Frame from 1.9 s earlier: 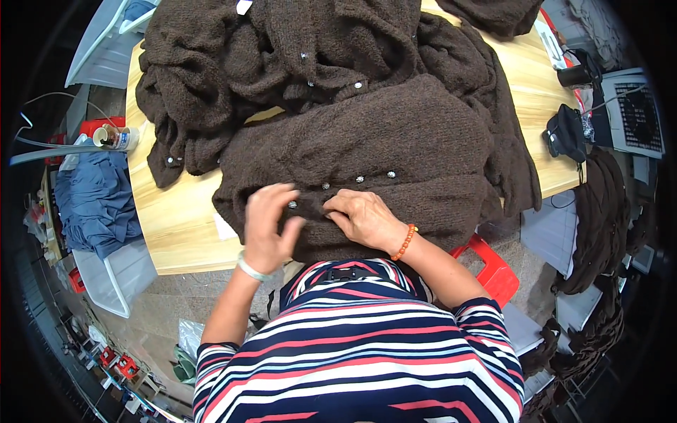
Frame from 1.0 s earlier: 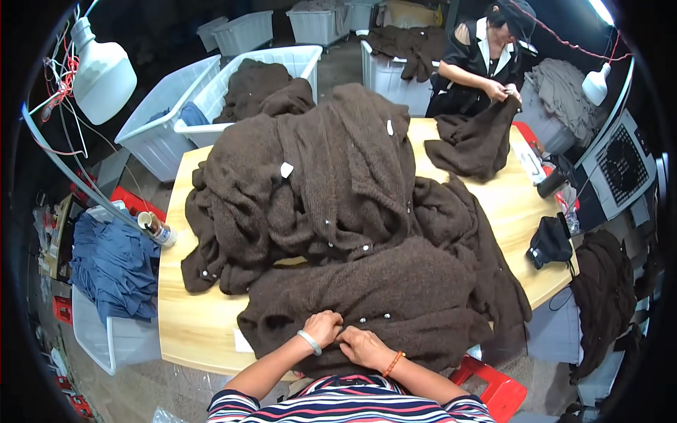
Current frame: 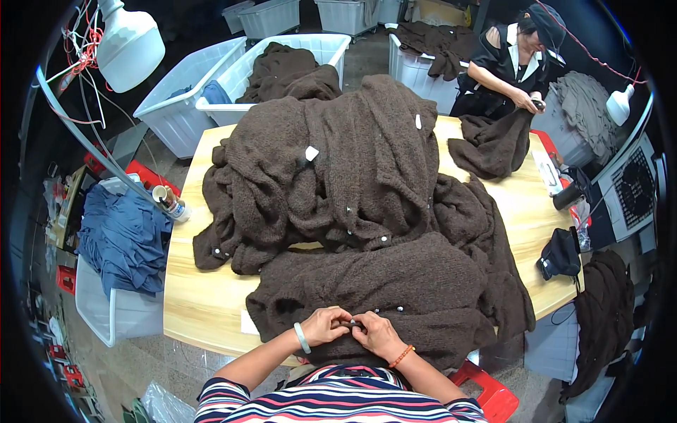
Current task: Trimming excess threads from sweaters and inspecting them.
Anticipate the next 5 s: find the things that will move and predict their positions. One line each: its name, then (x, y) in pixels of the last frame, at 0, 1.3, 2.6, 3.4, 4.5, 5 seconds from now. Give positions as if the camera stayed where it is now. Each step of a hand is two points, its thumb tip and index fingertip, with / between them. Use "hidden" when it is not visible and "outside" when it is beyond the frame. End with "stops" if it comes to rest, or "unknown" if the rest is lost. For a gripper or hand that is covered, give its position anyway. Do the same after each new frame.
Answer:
stack of brown buttoned cardigans: (370, 294) (387, 294) (388, 288) (390, 291) (400, 294) (394, 296)
left hand: (348, 329)/(351, 319) (341, 326)/(344, 325) (355, 332)/(361, 327) (369, 315)/(369, 317) (359, 320)/(362, 319) (357, 324)/(360, 322)
right hand: (355, 328)/(354, 317) (355, 332)/(351, 327) (372, 335)/(370, 329) (373, 327)/(375, 319) (376, 331)/(374, 326) (370, 329)/(368, 326)

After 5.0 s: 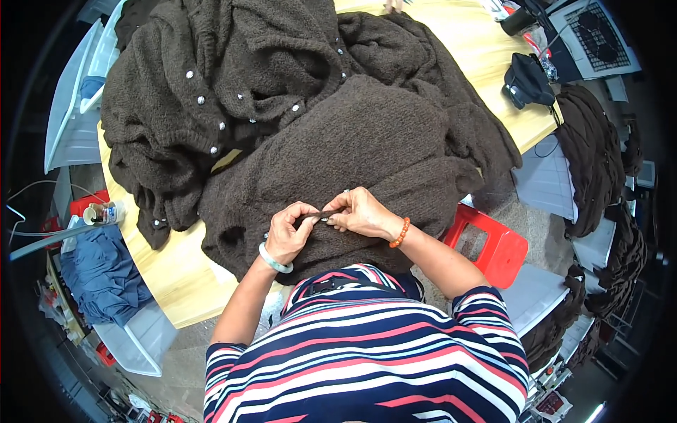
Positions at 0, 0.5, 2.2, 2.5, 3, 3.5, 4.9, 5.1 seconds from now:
stack of brown buttoned cardigans: (338, 169) (337, 168) (354, 164) (358, 161) stops
left hand: (312, 220)/(314, 215) (311, 215)/(314, 212) (343, 194)/(341, 189) (340, 190)/(339, 190) (341, 186)/(341, 190) (341, 188)/(342, 192) (335, 194)/(338, 190) (335, 194)/(338, 191)
right hand: (329, 218)/(325, 215) (332, 219)/(326, 213) (354, 208)/(353, 202) (358, 201)/(355, 195) (351, 201)/(352, 194) (353, 198)/(352, 187) stops

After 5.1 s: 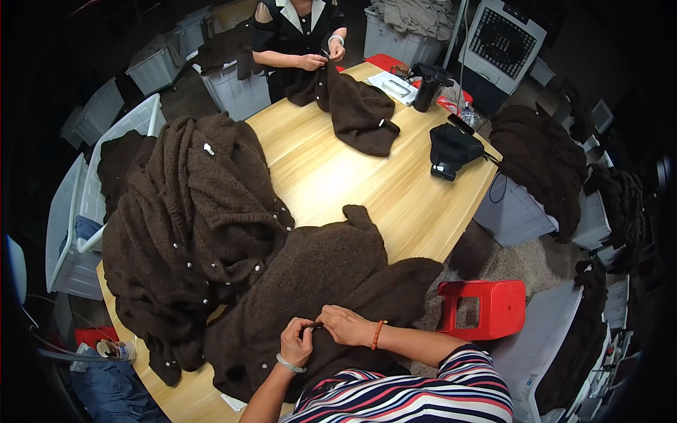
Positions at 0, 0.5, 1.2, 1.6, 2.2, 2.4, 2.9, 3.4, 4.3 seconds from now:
stack of brown buttoned cardigans: (319, 294) (321, 290) (324, 288) (326, 303) (324, 312) (329, 319) (346, 323) (353, 324) (368, 338)
left hand: (308, 328)/(310, 325) (310, 329)/(312, 326) (312, 331)/(312, 328) (256, 319)/(251, 315) (275, 332)/(239, 304) (293, 349)/(273, 318) (306, 363)/(307, 341) (289, 358)/(292, 328) (305, 380)/(302, 344)
right hand: (325, 324)/(318, 321) (326, 326)/(324, 326) (321, 330)/(323, 323) (397, 298)/(395, 306) (369, 373)/(360, 364) (373, 361)/(361, 358) (397, 320)/(385, 310) (442, 258)/(432, 242) (467, 196)/(454, 181)

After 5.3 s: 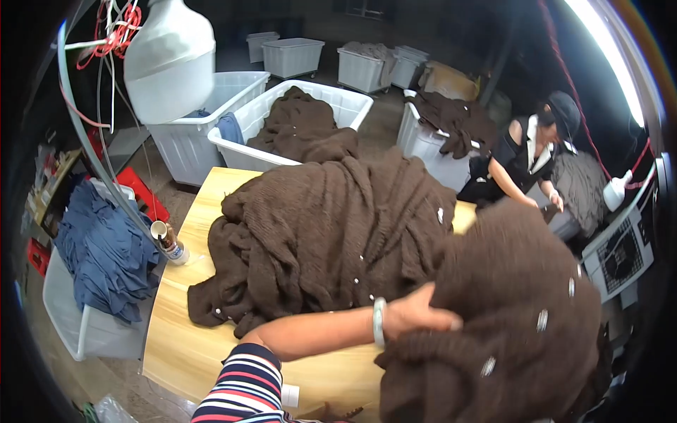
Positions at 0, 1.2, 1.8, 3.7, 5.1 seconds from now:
large heap of brown sweaters: (328, 238) (328, 238) (328, 238) (320, 287) (293, 259)
red-handled scissors: hidden outside (303, 413) hidden (456, 317)
left hand: (461, 323)/(483, 278) outside/(318, 402) (297, 421)/(305, 411) (314, 251)/(316, 240) (403, 350)/(406, 329)
right hand: (447, 92)/(439, 86) (327, 422)/(342, 408) outside/(319, 418) (379, 361)/(387, 353) (461, 337)/(464, 334)

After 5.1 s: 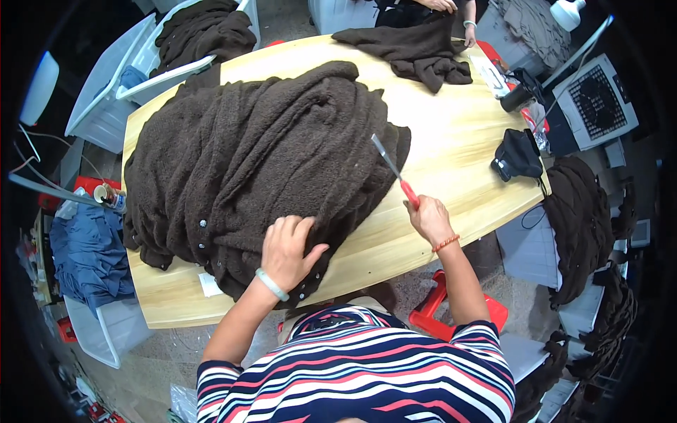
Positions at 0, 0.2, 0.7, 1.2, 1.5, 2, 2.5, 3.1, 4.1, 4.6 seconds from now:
brown knit cardigan: (301, 185) (314, 173) (330, 171) (317, 179) (312, 188) (297, 198) (274, 207) (261, 210) (228, 194) (247, 177)
red-handled scissors: (400, 179) (423, 191) (390, 216) (376, 234) (376, 257) (345, 305) (340, 249) (371, 201) (351, 228) (362, 234)
left hand: (321, 246)/(312, 220) (350, 195)/(332, 168) (347, 175)/(339, 181) (342, 177)/(343, 178) (316, 228)/(312, 207) (323, 243)/(325, 238) (216, 237)/(208, 218) (273, 269)/(271, 254) (161, 216)/(146, 225) (162, 225)/(155, 222)
right hand: (412, 204)/(416, 199) (422, 211)/(433, 193) (402, 242)/(412, 237) (387, 264)/(395, 255) (383, 282)/(392, 275) (357, 327)/(363, 315) (348, 272)/(348, 256) (380, 227)/(377, 215) (370, 245)/(368, 236) (374, 249)/(372, 241)

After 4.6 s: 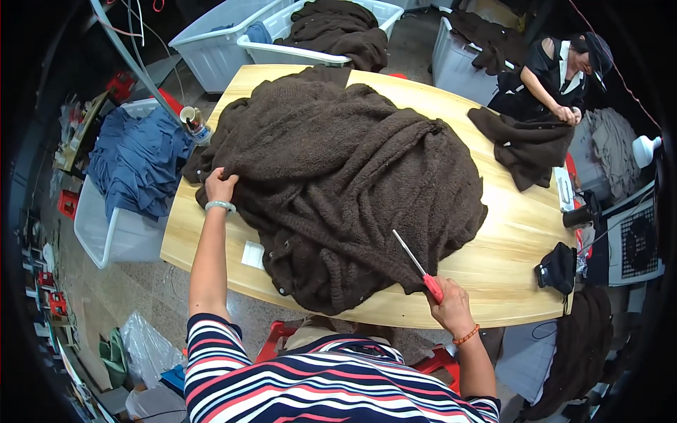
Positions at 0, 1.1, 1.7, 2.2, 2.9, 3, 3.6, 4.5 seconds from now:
brown knit cardigan: (349, 180) (391, 198) (396, 196) (388, 197) (387, 202) (388, 203) (376, 205) (385, 205)
red-handled scissors: (425, 275) (460, 270) (437, 254) (421, 292) (419, 283) (415, 290) (398, 318) (444, 290)
left hand: (234, 176)/(228, 170) (391, 274)/(391, 264) (394, 222)/(402, 196) (385, 262)/(398, 228) (381, 218)/(385, 204) (381, 224)/(386, 209) (327, 279)/(329, 260) (388, 280)/(393, 258)
right hand: (428, 292)/(430, 285) (456, 288)/(461, 280) (441, 280)/(449, 276) (431, 316)/(440, 311) (431, 305)/(441, 299) (429, 310)/(439, 304) (415, 336)/(422, 325) (443, 310)/(449, 303)

